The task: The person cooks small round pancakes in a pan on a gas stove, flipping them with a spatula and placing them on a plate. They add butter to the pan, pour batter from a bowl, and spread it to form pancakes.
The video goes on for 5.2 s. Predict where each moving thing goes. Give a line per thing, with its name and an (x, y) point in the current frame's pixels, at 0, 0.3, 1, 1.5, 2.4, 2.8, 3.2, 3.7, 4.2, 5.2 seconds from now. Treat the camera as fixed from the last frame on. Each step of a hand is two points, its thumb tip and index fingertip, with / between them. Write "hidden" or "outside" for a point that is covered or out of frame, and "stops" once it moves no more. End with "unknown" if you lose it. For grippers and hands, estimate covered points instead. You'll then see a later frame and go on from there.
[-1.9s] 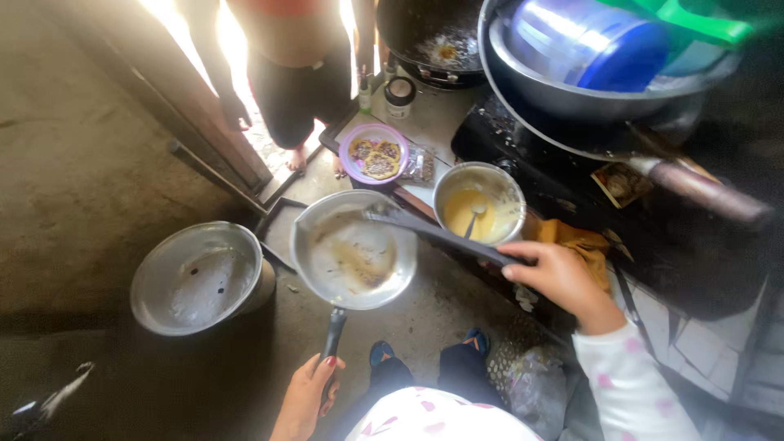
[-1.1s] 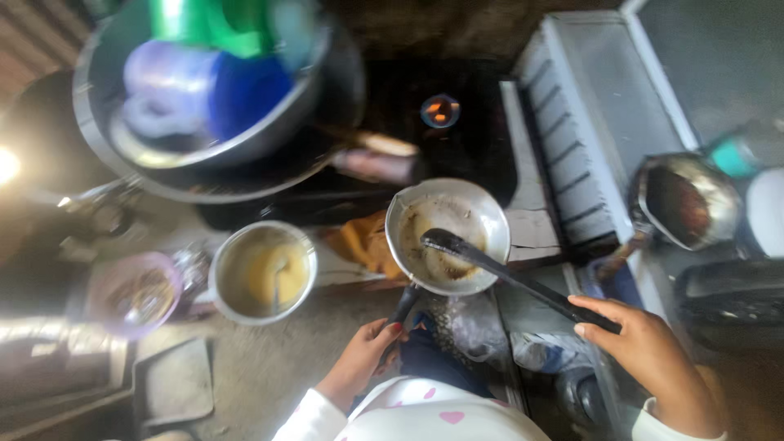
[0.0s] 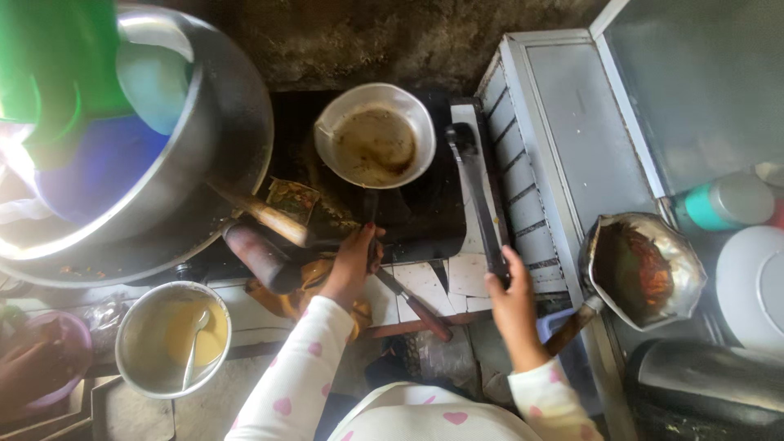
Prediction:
small silver pan with black handle: (375, 138) (374, 133) (350, 129) stops
long black spatula: (480, 205) (481, 244) (476, 226) stops
left hand: (369, 228)/(381, 237) (357, 225)/(371, 230) (361, 291)/(357, 278) (336, 315)/(334, 301) (277, 385)/(279, 367) (239, 435)/(238, 417) outside outside outside outside
right hand: (488, 275)/(504, 249) (466, 292)/(485, 276) (395, 247)/(397, 259) (406, 238)/(401, 247) (379, 266)/(373, 266) (352, 306)/(346, 300) (307, 364)/(302, 361) (260, 432)/(255, 427) outside outside

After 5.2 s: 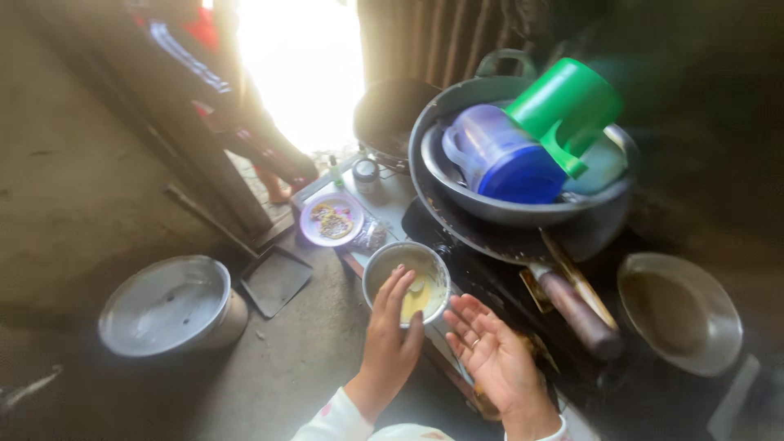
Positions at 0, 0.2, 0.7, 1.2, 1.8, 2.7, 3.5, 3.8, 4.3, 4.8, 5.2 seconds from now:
left hand: (415, 315)/(408, 275) (368, 332)/(350, 296) (270, 399)/(249, 363) outside outside (341, 402)/(335, 364) (530, 355)/(534, 297) (531, 336)/(541, 279) (513, 286)/(522, 233) (512, 275)/(525, 224) (512, 271)/(525, 222)
right hand: (482, 317)/(465, 298) (440, 312)/(423, 297) (325, 347)/(308, 340) (169, 408)/(142, 399) outside (435, 377)/(418, 348) (607, 373)/(592, 338) (593, 347)/(584, 323) (567, 301)/(561, 280) (565, 292)/(559, 273) (563, 291)/(558, 272)

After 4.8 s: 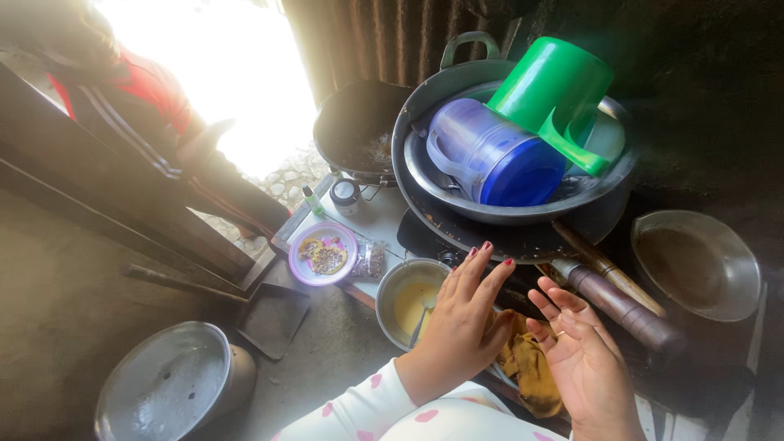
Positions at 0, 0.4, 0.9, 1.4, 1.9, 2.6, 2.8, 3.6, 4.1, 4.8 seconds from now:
long black spatula: outside outside outside outside outside outside outside (633, 439) (577, 420) outside
left hand: (507, 321)/(509, 263) (506, 317)/(507, 261) (502, 315)/(505, 258) (502, 314)/(508, 258) (512, 320)/(522, 264) (658, 436)/(721, 395) outside outside/(550, 401) outside/(311, 422) outside
right hand: (567, 319)/(555, 294) (564, 317)/(553, 294) (560, 314)/(549, 289) (557, 314)/(548, 290) (568, 320)/(556, 296) outside outside (571, 400)/(584, 391) (497, 431)/(511, 413) outside

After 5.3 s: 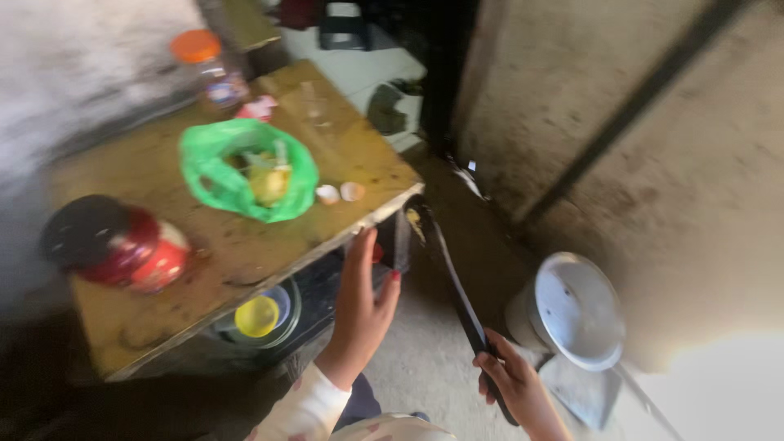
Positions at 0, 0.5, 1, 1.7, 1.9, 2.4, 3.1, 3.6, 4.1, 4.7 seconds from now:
long black spatula: (463, 306) (397, 238) (376, 229) (386, 270) (376, 278) (357, 274) (360, 275) (361, 274) (365, 273) (376, 287)
green plastic bag: (247, 169) (247, 169) (282, 193) (282, 194) (272, 186) (273, 197) (277, 212) (268, 222) (269, 235) (282, 227)
clear packet of yellow butter: (270, 179) (270, 179) (296, 197) (294, 202) (287, 198) (287, 212) (288, 217) (285, 230) (285, 238) (289, 220)
left hand: (394, 276)/(369, 235) (316, 212)/(305, 194) (305, 226)/(297, 210) (295, 217)/(296, 208) (297, 221)/(289, 205) (294, 220)/(292, 221) (287, 222)/(283, 218) (281, 226)/(281, 226) (276, 239)/(274, 235) (299, 228)/(309, 237)
right hand: (483, 356)/(480, 334) (430, 277)/(427, 256) (427, 264)/(410, 237) (406, 276)/(394, 271) (393, 292)/(382, 281) (380, 296)/(372, 280) (384, 302)/(376, 283) (389, 308)/(386, 284) (402, 311)/(398, 289) (397, 311)/(390, 297)

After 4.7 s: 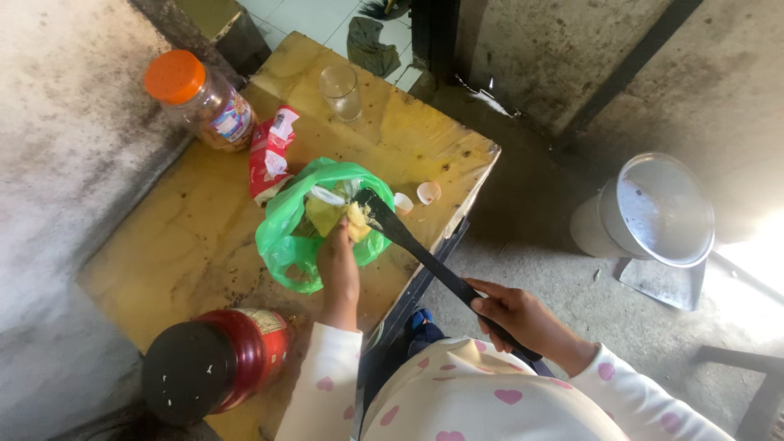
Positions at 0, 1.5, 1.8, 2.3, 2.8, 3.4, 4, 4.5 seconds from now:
long black spatula: (443, 274) outside outside outside outside outside outside outside
small lump of butter: (358, 219) outside hidden outside outside hidden hidden hidden
left hand: (340, 221)/(352, 227) (749, 426)/outside outside outside outside outside outside outside
right hand: (477, 304)/(463, 284) outside outside outside outside outside outside outside

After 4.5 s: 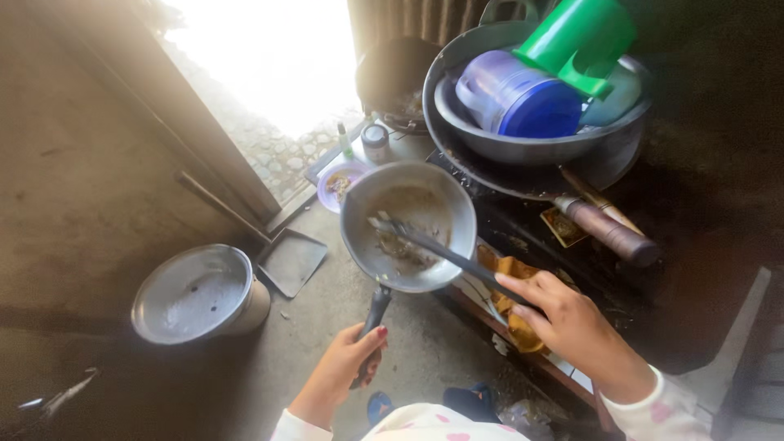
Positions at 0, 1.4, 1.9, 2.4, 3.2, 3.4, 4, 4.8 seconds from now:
small silver pan with black handle: (408, 229) (364, 241) (386, 236) (383, 229) (386, 227) (390, 225) stops
long black spatula: (463, 263) (465, 255) (468, 256) (460, 212) (444, 239) (454, 239) (460, 245) (449, 232)
small lump of butter: hidden hidden (402, 222) (403, 207) (374, 244) (373, 246) hidden hidden
left hand: (382, 334)/(381, 351) (368, 307)/(376, 323) (387, 307)/(396, 324) (387, 308)/(394, 326) (394, 308)/(401, 327) stops
right hand: (520, 313)/(500, 274) (521, 286)/(496, 259) (522, 280)/(494, 254) (517, 243)/(494, 214) (507, 267)/(480, 237) (508, 263)/(480, 235) (521, 262)/(483, 243) (512, 258)/(481, 229)

